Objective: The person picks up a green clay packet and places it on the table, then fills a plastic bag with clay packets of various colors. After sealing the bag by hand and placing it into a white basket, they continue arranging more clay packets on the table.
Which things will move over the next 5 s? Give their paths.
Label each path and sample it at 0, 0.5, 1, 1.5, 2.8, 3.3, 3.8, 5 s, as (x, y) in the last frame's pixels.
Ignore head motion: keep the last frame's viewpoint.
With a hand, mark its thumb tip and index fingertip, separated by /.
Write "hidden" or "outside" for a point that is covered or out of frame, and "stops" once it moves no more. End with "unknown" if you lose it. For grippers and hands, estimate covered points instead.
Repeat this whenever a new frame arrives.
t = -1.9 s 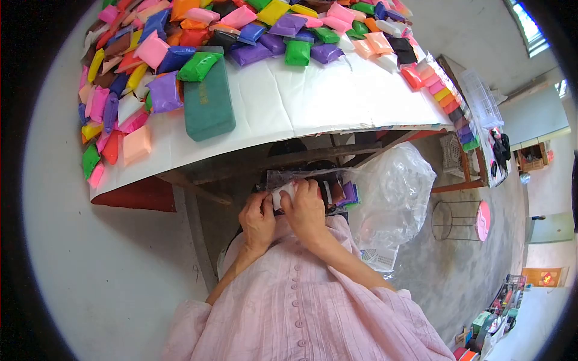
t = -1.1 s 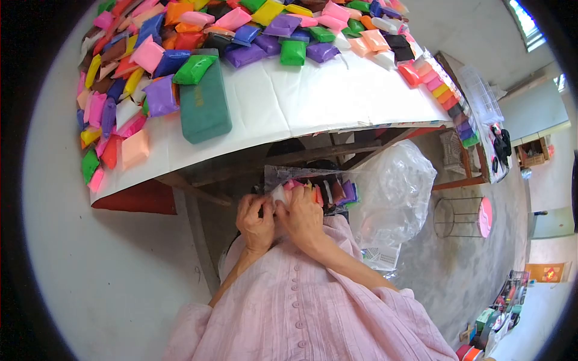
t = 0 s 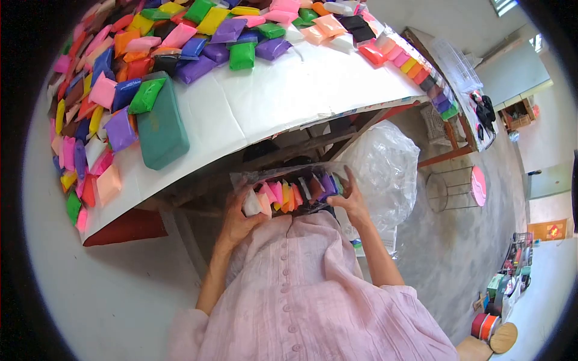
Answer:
clear plastic bag of colored clay packets: (293, 193) (291, 195) (297, 201) (335, 171) (299, 71) (294, 74) (292, 74) (287, 75)
left hand: (265, 219)/(251, 184) (260, 219)/(253, 192) (267, 224)/(259, 194) (283, 209)/(267, 164) (258, 101)/(235, 70) (255, 101)/(228, 76) (254, 99)/(226, 75) (227, 112)/(222, 124)
right hand: (326, 201)/(341, 168) (323, 201)/(328, 177) (337, 208)/(341, 185) (399, 180)/(401, 145) (284, 76)/(267, 41) (283, 86)/(267, 59) (268, 91)/(258, 58) (244, 93)/(226, 77)

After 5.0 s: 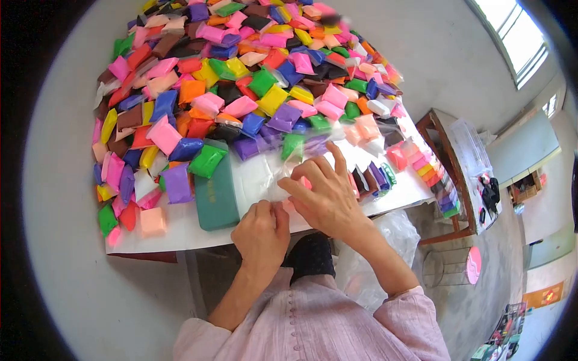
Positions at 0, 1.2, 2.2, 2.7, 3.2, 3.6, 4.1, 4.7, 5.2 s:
clear plastic bag of colored clay packets: (330, 186) (323, 188) (337, 190) (344, 188) (355, 184) (360, 192) (365, 186) (346, 181) (353, 186)
left hand: (279, 206)/(272, 213) (272, 184)/(261, 188) (290, 212)/(260, 155) (280, 200)/(254, 163) (341, 198)/(353, 161) (356, 196)/(370, 169) (343, 189)/(353, 166) (330, 181)/(342, 162) (325, 200)/(337, 157)
right hand: (296, 197)/(287, 185) (289, 207)/(283, 192) (408, 208)/(429, 176) (379, 196)/(390, 160) (367, 195)/(375, 162) (373, 196)/(382, 163) (371, 196)/(378, 162) (360, 189)/(365, 158) (381, 213)/(388, 200)

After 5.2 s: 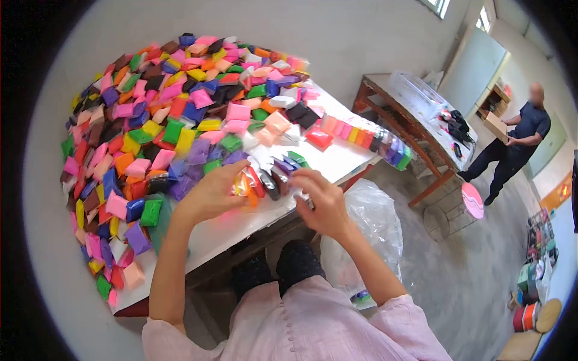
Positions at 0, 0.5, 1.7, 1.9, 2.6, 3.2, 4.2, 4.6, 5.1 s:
clear plastic bag of colored clay packets: (253, 183) (253, 182) (262, 177) (263, 176) (264, 177) (260, 176) (246, 186) (246, 187) (237, 189)
left hand: (246, 205)/(246, 164) (283, 196)/(273, 157) (299, 182)/(296, 152) (303, 178)/(299, 151) (304, 185)/(304, 153) (246, 229)/(238, 195) (217, 219)/(181, 191) (220, 217)/(186, 192) (222, 234)/(183, 202)
right hand: (301, 195)/(294, 180) (301, 188)/(323, 144) (308, 184)/(308, 193) (310, 183)/(311, 195) (320, 170)/(313, 142) (299, 182)/(291, 152) (237, 207)/(220, 176) (235, 211)/(219, 188) (263, 191)/(240, 155)

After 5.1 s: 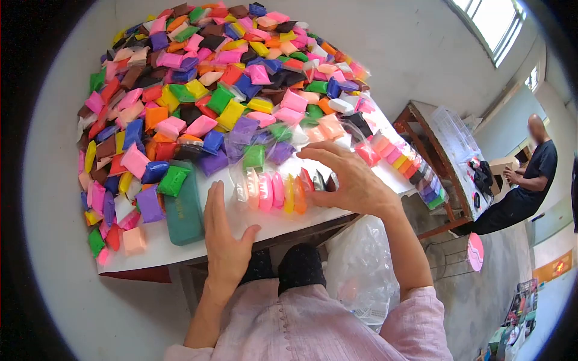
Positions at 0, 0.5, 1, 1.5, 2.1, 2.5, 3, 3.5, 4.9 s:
left hand: (250, 227)/(219, 182) (285, 205)/(289, 166) (276, 207)/(285, 173) (289, 212)/(286, 180) (297, 213)/(295, 175) (295, 210)/(296, 176) (312, 210)/(314, 176) (317, 205)/(316, 177) (261, 197)/(245, 170)
right hand: (313, 198)/(300, 152) (301, 210)/(293, 174) (295, 207)/(296, 180) (311, 209)/(306, 180) (321, 208)/(314, 166) (324, 211)/(312, 174) (336, 200)/(324, 169) (340, 200)/(321, 163) (343, 188)/(354, 157)

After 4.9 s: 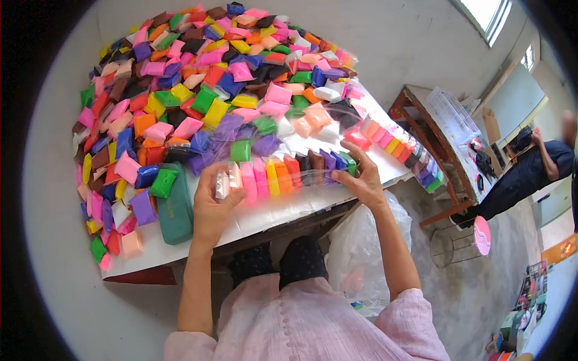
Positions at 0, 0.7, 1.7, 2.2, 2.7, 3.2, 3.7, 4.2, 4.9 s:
left hand: (246, 192)/(229, 166) (238, 174)/(211, 165) (283, 161)/(278, 157) (278, 162)/(273, 160) (297, 171)/(298, 143) (298, 172)/(298, 157) (307, 198)/(306, 148) (307, 198)/(307, 156) (309, 194)/(310, 159)
right hand: (331, 177)/(342, 143) (328, 164)/(345, 143) (326, 159)/(329, 155) (323, 159)/(327, 155) (319, 161)/(311, 154) (314, 134)/(307, 131) (315, 156)/(312, 155) (293, 144)/(281, 118) (299, 145)/(297, 142)

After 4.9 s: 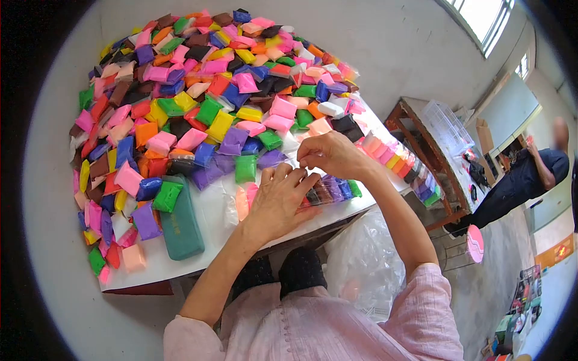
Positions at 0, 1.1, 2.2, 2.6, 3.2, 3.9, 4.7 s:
left hand: (316, 211)/(318, 177) (297, 188)/(291, 163) (291, 210)/(291, 195) (293, 217)/(295, 201) (317, 217)/(334, 185) (319, 220)/(335, 188) (316, 213)/(336, 194)
right hand: (307, 163)/(305, 159) (313, 185)/(310, 176) (319, 203)/(316, 196) (322, 211)/(319, 200) (325, 222)/(320, 204) (360, 203)/(360, 193) (354, 190)/(357, 184)

